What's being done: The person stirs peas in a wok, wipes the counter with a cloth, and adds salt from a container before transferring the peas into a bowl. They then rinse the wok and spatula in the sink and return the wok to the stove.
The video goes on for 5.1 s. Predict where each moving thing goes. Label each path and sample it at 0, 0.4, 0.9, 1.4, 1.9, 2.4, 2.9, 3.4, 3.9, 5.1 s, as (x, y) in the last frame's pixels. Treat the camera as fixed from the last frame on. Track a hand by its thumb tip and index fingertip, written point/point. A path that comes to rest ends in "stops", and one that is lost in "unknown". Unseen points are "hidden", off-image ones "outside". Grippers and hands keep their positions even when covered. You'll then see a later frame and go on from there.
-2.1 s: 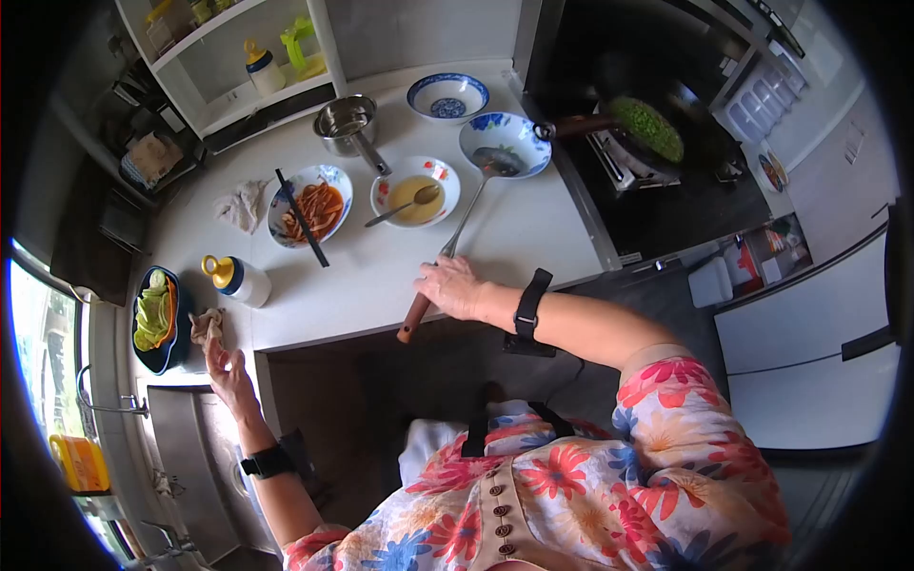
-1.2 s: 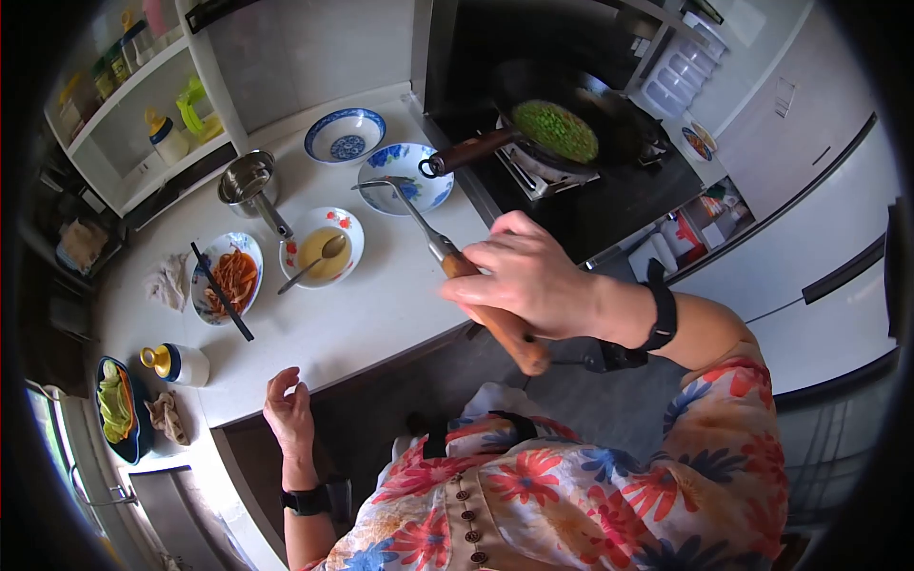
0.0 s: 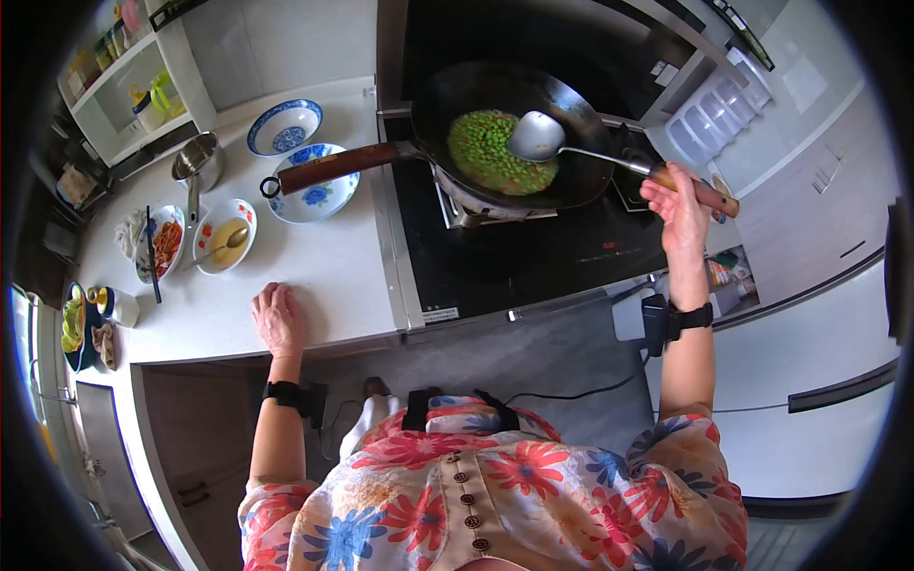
metal spatula with wooden handle: (628, 164) (614, 159) (651, 135) (604, 115) (555, 77) (572, 86) (578, 102) (601, 127) (638, 132) (565, 58)
right hand: (674, 166)/(668, 164) (658, 163)/(654, 158) (689, 118)/(686, 120) (632, 113)/(630, 110) (597, 47)/(592, 54) (602, 52)/(602, 69) (626, 71)/(618, 74) (658, 104)/(647, 101) (675, 92)/(670, 106) (587, 35)/(587, 38)

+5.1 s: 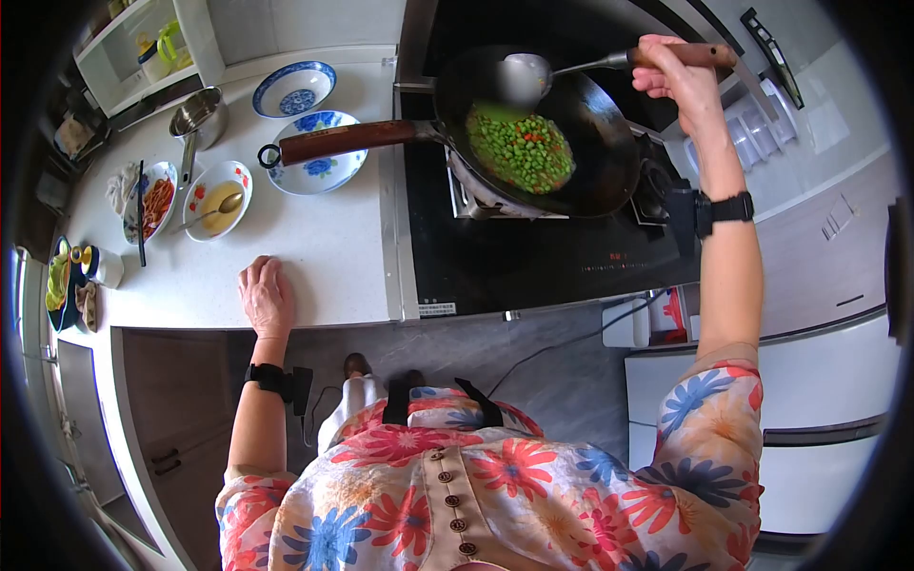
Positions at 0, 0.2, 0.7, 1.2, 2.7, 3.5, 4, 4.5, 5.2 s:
metal spatula with wooden handle: (611, 61) (596, 74) (607, 90) (632, 125) (521, 181) stops
white cloth: (121, 187) (121, 187) (121, 187) (121, 187) (121, 187) (121, 187) (121, 187) (123, 192) (208, 285)
seasoning jar with blue rim and yellow lid: (101, 266) (101, 266) (101, 266) (101, 266) (101, 266) (93, 242) (92, 222) stops
left hand: (278, 274)/(276, 263) (277, 274)/(276, 263) (279, 275)/(277, 263) (278, 274)/(277, 263) (133, 307)/(131, 294) (103, 243)/(88, 246) (105, 229)/(103, 239) (123, 210)/(122, 207) (217, 296)/(227, 302)
right hand: (646, 44)/(642, 46) (642, 49)/(637, 66) (655, 67)/(647, 69) (696, 113)/(684, 105) (543, 192)/(517, 163) (270, 251)/(262, 241) (292, 288)/(283, 277) (296, 312)/(289, 302) (316, 306)/(315, 298)

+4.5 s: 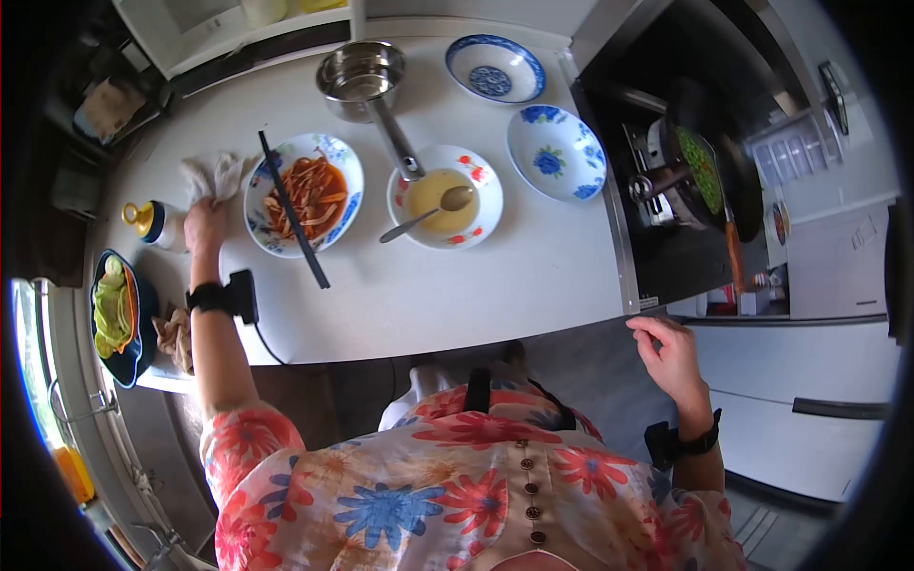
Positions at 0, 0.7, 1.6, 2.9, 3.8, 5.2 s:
white cloth: (213, 177) (481, 309) (643, 284) (578, 230) (606, 207) (647, 261)
shallow bowl with blue flowers: (556, 153) (556, 153) (584, 204) (266, 431) (210, 445) (564, 170)
left hand: (221, 202)/(214, 198) (502, 321)/(501, 324) (580, 236)/(572, 224) (267, 484)/(240, 473) (222, 489)/(225, 489) (557, 189)/(545, 196)
right hand: (642, 333)/(636, 325) (604, 317)/(594, 308) (657, 273)/(651, 265) (569, 245)/(571, 234) (606, 250)/(607, 225) (648, 295)/(648, 280)

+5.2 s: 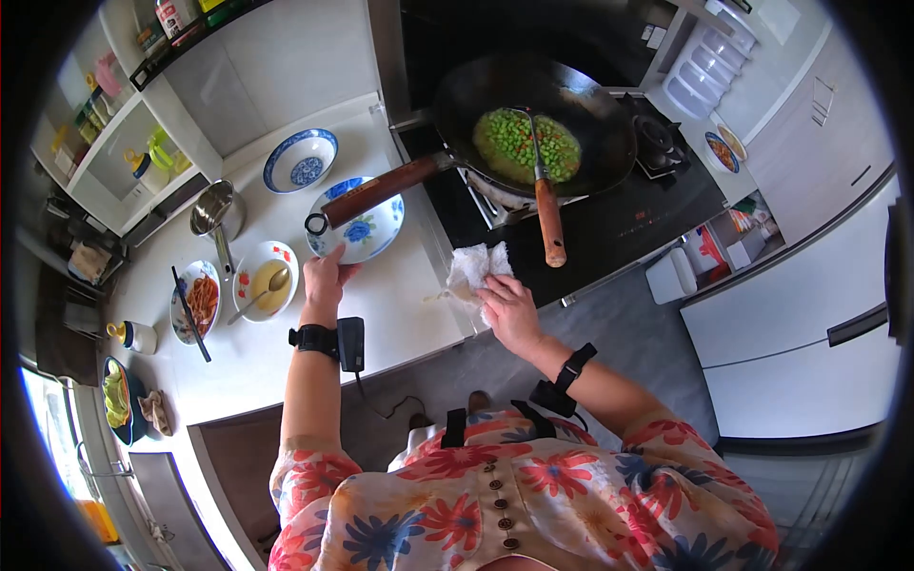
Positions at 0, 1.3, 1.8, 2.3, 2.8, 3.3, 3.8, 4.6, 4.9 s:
white cloth: (477, 271) (399, 307) (395, 304) stops
seasoning jar with blue rim: (149, 173) (149, 173) (149, 173) (149, 173) (148, 175) (141, 173) (149, 235) (448, 352) (433, 369)
yellow jar lid with attached spoon: (136, 160) (136, 160) (136, 160) (136, 160) (134, 162) (126, 165) (120, 210) (470, 336) (447, 353)
left hand: (340, 243)/(343, 252) (338, 326)/(344, 320) (135, 319)/(134, 309) (114, 210)/(115, 204) (155, 167)/(132, 174) (150, 165)/(142, 167) (146, 236)/(137, 223) (458, 381)/(444, 322) (444, 395)/(431, 338)
right hand: (486, 306)/(480, 291) (440, 344)/(426, 333) (422, 333)/(420, 326) (419, 327)/(420, 326) (416, 330)/(413, 324) (415, 326)/(413, 321) (416, 327)/(419, 322) (503, 340)/(496, 306) (468, 351)/(469, 337)

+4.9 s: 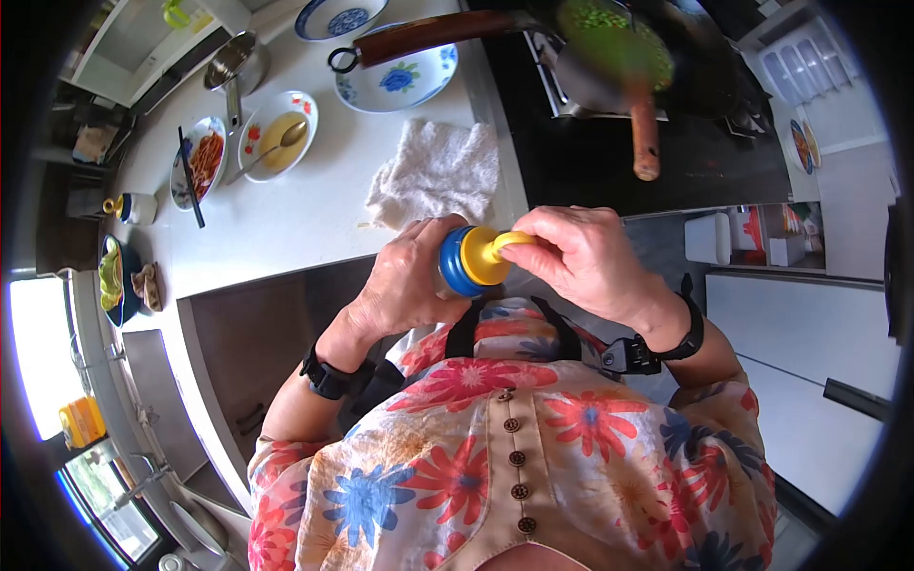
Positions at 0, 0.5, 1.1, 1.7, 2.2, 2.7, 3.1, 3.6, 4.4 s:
seasoning jar with blue rim: (458, 266) (421, 262) (434, 261) (449, 257) (502, 231) (490, 224) (495, 217) (490, 193) (245, 184)
yellow jar lid with attached spoon: (488, 254) (466, 245) (485, 253) (540, 260) (666, 215) (719, 54) (715, 41) (623, 96) (212, 153)
left hand: (464, 302)/(465, 226) (419, 296)/(419, 223) (421, 293)/(433, 223) (440, 293)/(457, 216) (496, 277)/(517, 183) (495, 270)/(497, 185) (502, 264)/(495, 182) (501, 240)/(482, 140) (208, 219)/(220, 141)
right hand: (512, 255)/(518, 237) (489, 238)/(501, 235) (515, 234)/(516, 253) (584, 242)/(571, 263) (735, 207)/(713, 229) (750, 52)/(747, 67) (745, 36)/(742, 51) (700, 52)/(693, 70) (178, 140)/(185, 117)

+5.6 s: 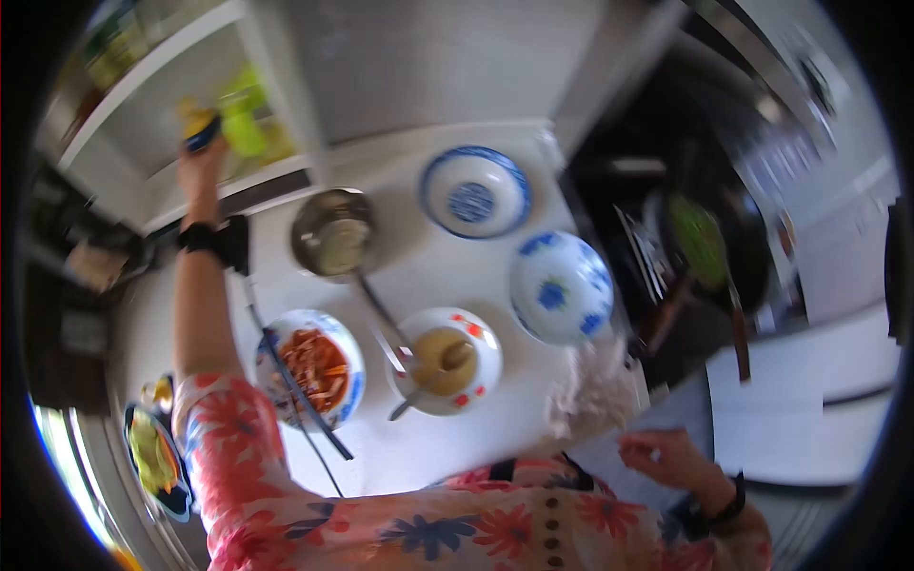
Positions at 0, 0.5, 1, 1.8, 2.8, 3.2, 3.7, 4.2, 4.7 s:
seasoning jar with blue rim: (204, 138) (241, 159) stops
left hand: (222, 135)/(197, 136) (167, 219)/(160, 191) (488, 458)/(476, 436) (551, 471)/(546, 455) (605, 410)/(609, 398) (589, 401)/(592, 392) stops
right hand: (624, 463)/(621, 445) (682, 385)/(680, 380) (676, 324)/(679, 301) (669, 324)/(670, 325) (775, 284)/(772, 277) (722, 352)/(722, 350) (716, 346)/(716, 346) (779, 314)/(777, 313) (774, 282)/(773, 277)

